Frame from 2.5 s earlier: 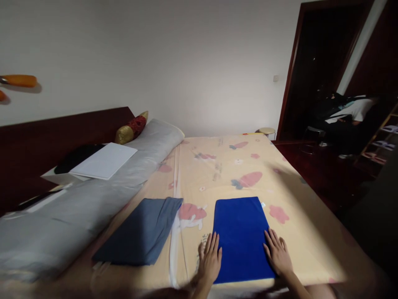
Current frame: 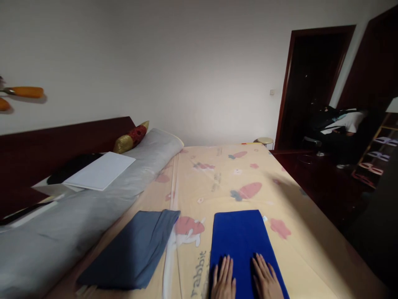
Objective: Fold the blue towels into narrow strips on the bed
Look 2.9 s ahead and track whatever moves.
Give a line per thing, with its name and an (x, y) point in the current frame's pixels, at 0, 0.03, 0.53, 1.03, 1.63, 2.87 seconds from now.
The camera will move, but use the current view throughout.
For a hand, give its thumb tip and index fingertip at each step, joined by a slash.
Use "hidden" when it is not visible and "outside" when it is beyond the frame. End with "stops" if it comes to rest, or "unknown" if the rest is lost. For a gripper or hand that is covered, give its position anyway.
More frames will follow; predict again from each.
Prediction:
left hand: (229, 279)/(233, 262) (232, 279)/(237, 262) outside/(231, 290) outside (210, 294)/(208, 295) outside/(221, 295)
right hand: (254, 276)/(251, 259) (251, 278)/(248, 261) outside/(265, 288) (285, 295)/(281, 291) (283, 280)/(282, 276) outside/(278, 283)

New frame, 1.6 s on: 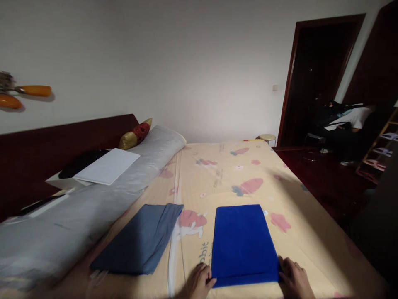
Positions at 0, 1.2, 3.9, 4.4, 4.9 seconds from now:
left hand: (211, 280)/(210, 281) (213, 290)/(221, 282) unknown
right hand: (281, 269)/(280, 266) (280, 290)/(276, 272) unknown

